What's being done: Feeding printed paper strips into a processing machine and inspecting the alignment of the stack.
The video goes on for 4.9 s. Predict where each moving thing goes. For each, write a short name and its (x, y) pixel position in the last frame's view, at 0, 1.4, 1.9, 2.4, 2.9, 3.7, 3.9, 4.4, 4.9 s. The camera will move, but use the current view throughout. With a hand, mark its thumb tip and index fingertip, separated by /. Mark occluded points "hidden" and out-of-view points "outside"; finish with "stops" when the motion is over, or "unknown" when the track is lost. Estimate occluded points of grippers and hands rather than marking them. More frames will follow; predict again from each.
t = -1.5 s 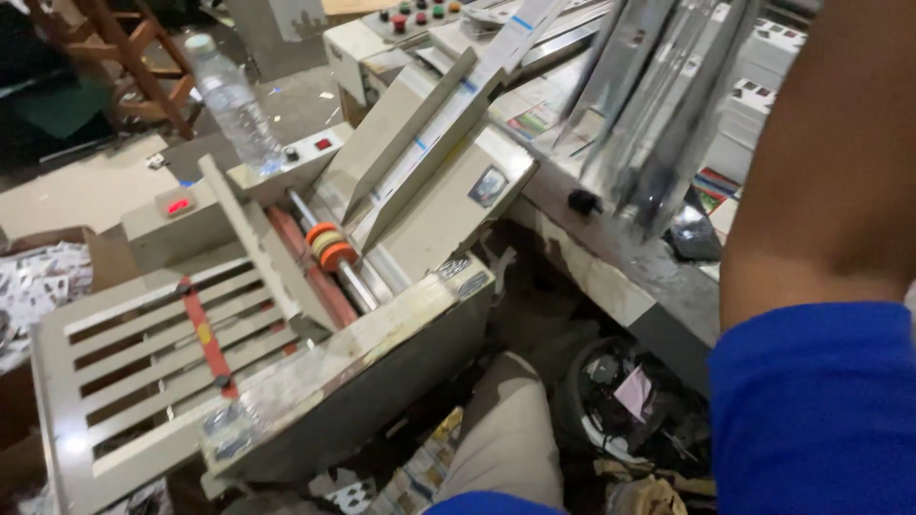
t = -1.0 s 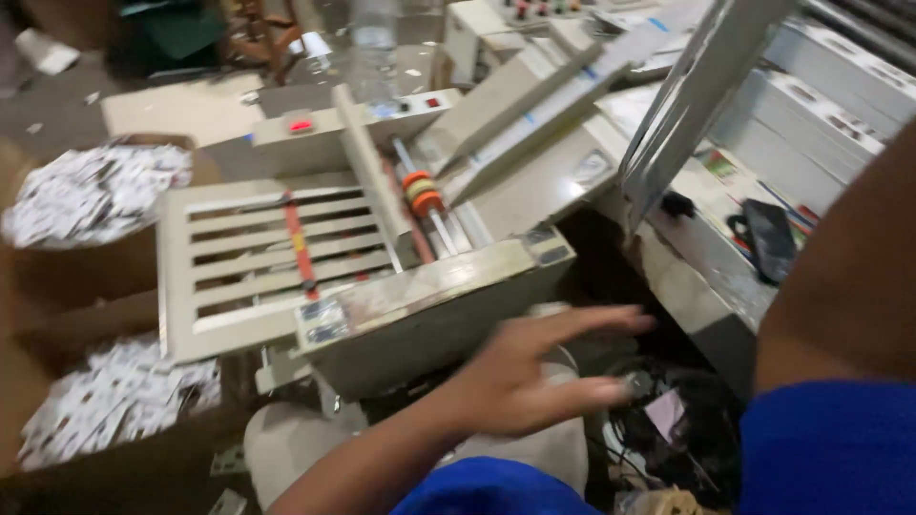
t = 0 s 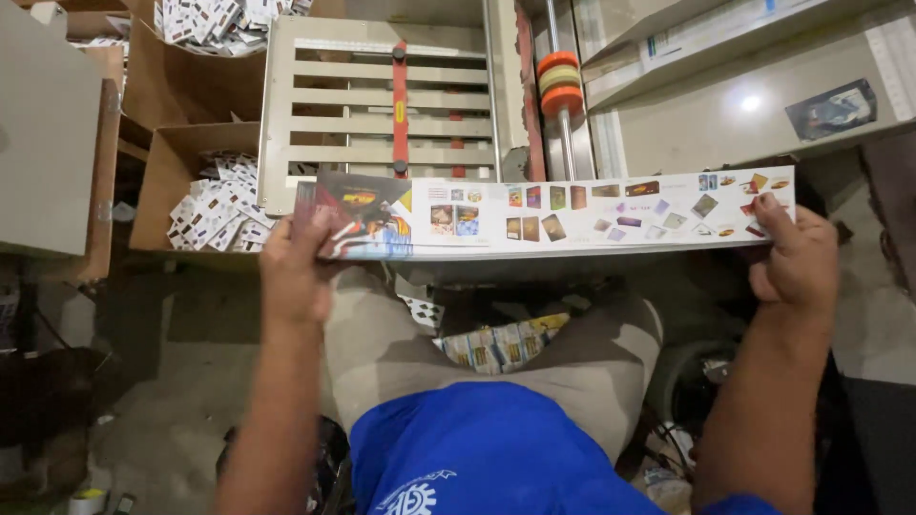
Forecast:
stack of long printed paper strips: (547, 215) hidden hidden (600, 79) (410, 156) (566, 224) (559, 232) stops
right hand: (768, 204)/(756, 210) (646, 268)/(624, 255) (740, 212)/(717, 197) (772, 108)/(533, 75) (647, 330)/(621, 309) (757, 241)/(784, 191) (721, 250)/(766, 199) (725, 263)/(761, 226) (721, 262)/(748, 222)

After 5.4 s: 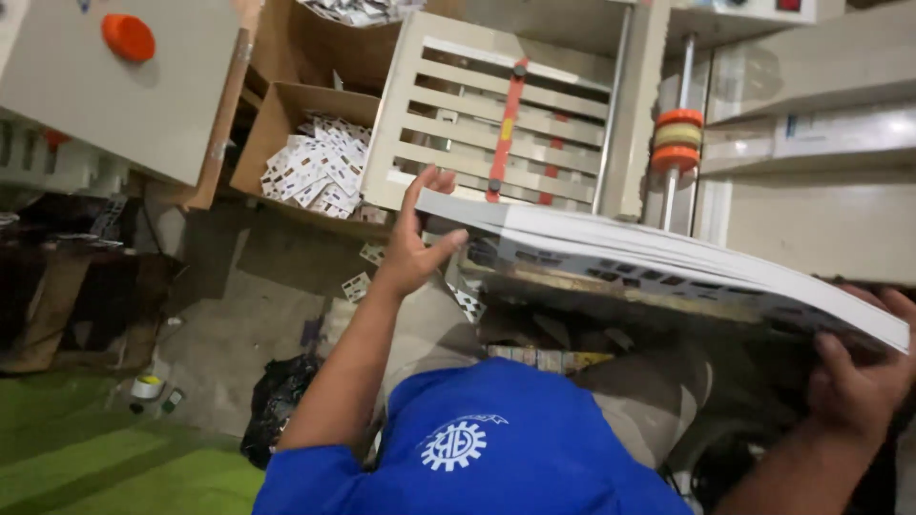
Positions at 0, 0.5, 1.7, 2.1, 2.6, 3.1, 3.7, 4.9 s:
stack of long printed paper strips: (658, 265) (655, 266) outside (864, 299) (686, 248) (682, 249) (664, 251) (655, 252)
left hand: (460, 239)/(436, 170) (454, 237)/(449, 190) (704, 386)/(740, 187) (587, 291)/(575, 228) (555, 251)/(547, 215) (525, 253)/(531, 203) (478, 247)/(464, 171) (469, 227)/(464, 169)
right hand: (819, 338)/(889, 293) (827, 332)/(866, 300) outside outside (850, 318)/outside (826, 310)/(889, 300) (813, 317)/(882, 286) (826, 330)/(894, 286)

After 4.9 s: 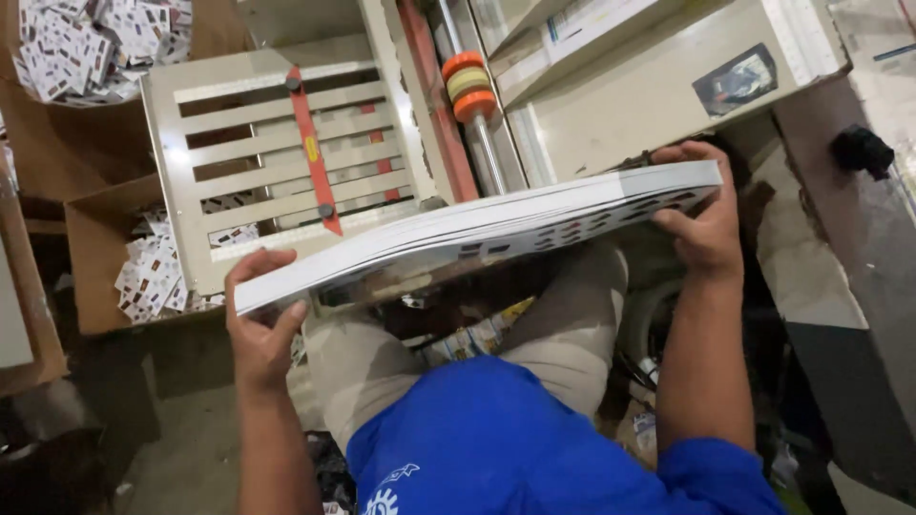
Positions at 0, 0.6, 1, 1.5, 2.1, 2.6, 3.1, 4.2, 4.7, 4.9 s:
stack of long printed paper strips: (479, 229) (483, 236) (491, 252) (485, 255) (461, 260) (441, 264) (458, 258) (452, 255) (502, 239) (529, 235)
left hand: (298, 304)/(261, 251) (303, 308)/(254, 267) (271, 338)/(266, 310) (293, 318)/(296, 306) (259, 328)/(296, 309) (248, 323)/(283, 308) (286, 323)/(322, 309) (289, 321)/(328, 304) (364, 295)/(327, 257) (391, 272)/(380, 245)
right hand: (655, 213)/(684, 147) (666, 225)/(689, 160) (713, 217)/(716, 191) (706, 226)/(641, 226) (620, 242)/(611, 244) (618, 236)/(589, 233) (654, 232)/(601, 241) (582, 235)/(567, 243) (593, 238)/(626, 214) (592, 236)/(641, 211)

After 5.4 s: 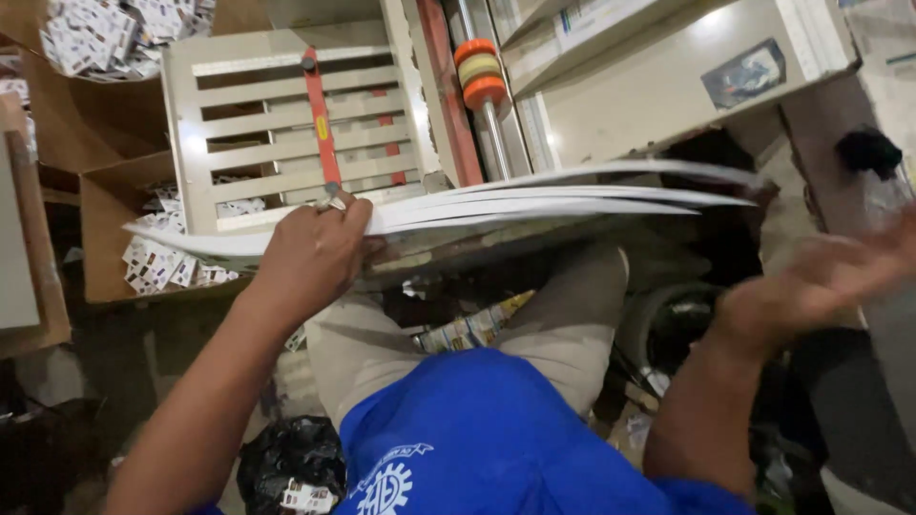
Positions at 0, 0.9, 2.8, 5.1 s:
stack of long printed paper strips: (458, 212) (436, 217) (503, 225) outside
left hand: (364, 232)/(355, 213) (352, 243)/(330, 225) (336, 213)/(342, 189) outside
right hand: (817, 233)/(890, 219) (562, 207)/(564, 165) (539, 207)/(539, 199) outside

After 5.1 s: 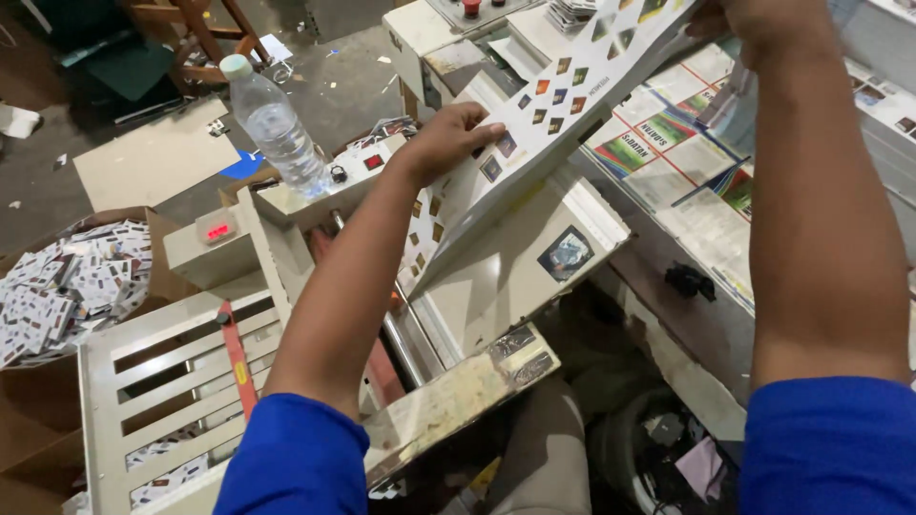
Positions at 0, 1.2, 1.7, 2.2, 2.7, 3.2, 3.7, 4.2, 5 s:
stack of long printed paper strips: (537, 129) hidden hidden (516, 134) stops
small black cloth wad: (690, 282) (690, 282) (690, 282) (681, 306) (359, 301) (351, 299) (350, 293) (351, 289) (341, 297)
left hand: (498, 131)/(492, 140) outside unknown

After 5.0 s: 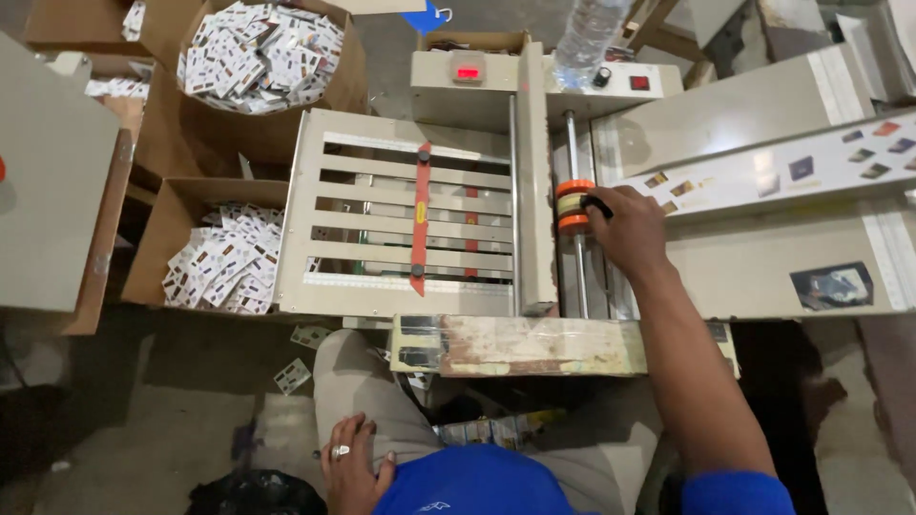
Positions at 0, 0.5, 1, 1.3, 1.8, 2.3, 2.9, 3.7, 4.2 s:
small black cloth wad: (595, 206) (573, 203) (518, 40) (456, 43) (451, 69) (468, 28) (496, 39) (489, 19) (615, 188)
left hand: (391, 459)/(374, 428) (395, 460)/(378, 429) (392, 466)/(374, 430) (389, 457)/(373, 432) (377, 462)/(362, 438) (383, 466)/(367, 437) (400, 453)/(400, 447) (395, 471)/(378, 441) (384, 460)/(373, 434)
right hand: (594, 211)/(593, 193) (590, 209)/(588, 192) (571, 53)/(576, 24) (499, 41)/(499, 35) (503, 63)/(508, 59) (515, 20)/(512, 7) (531, 43)/(535, 22) (587, 47)/(574, 24) (612, 202)/(610, 185)

